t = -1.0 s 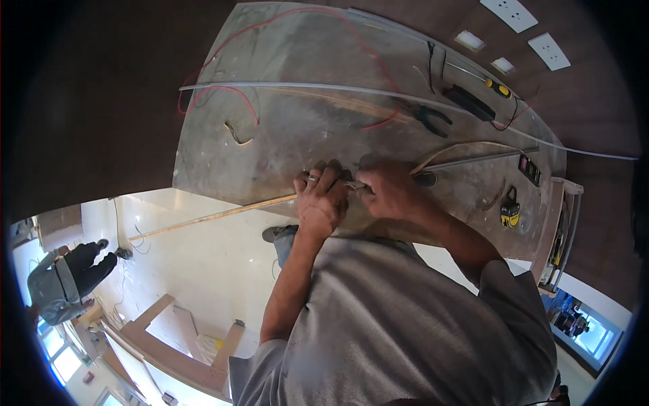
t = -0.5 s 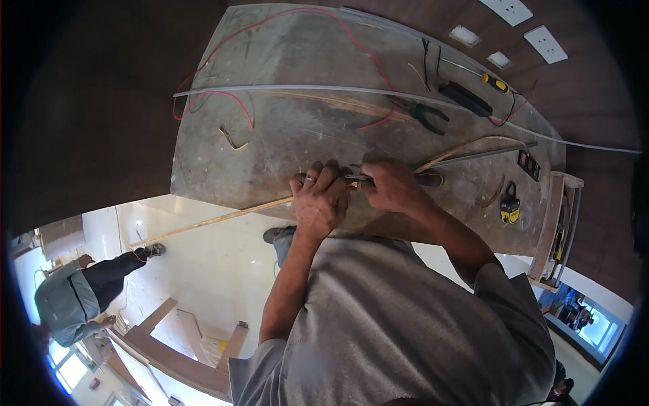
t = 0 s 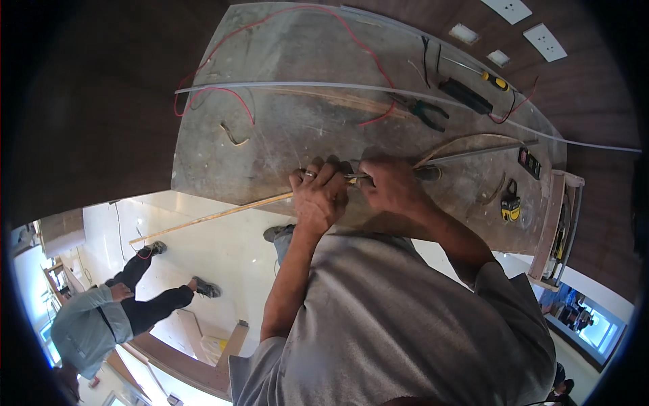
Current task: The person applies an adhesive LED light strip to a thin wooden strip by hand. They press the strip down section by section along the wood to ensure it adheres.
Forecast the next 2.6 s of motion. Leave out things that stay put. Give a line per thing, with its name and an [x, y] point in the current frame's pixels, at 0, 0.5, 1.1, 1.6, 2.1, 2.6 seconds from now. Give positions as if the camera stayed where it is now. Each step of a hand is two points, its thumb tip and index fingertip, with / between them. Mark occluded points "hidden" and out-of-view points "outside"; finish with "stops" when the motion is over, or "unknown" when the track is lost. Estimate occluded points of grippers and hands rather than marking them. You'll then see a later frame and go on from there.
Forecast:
right hand: [364, 180]/[363, 172] [364, 184]/[366, 171] [366, 176]/[370, 166] [374, 172]/[375, 166] stops

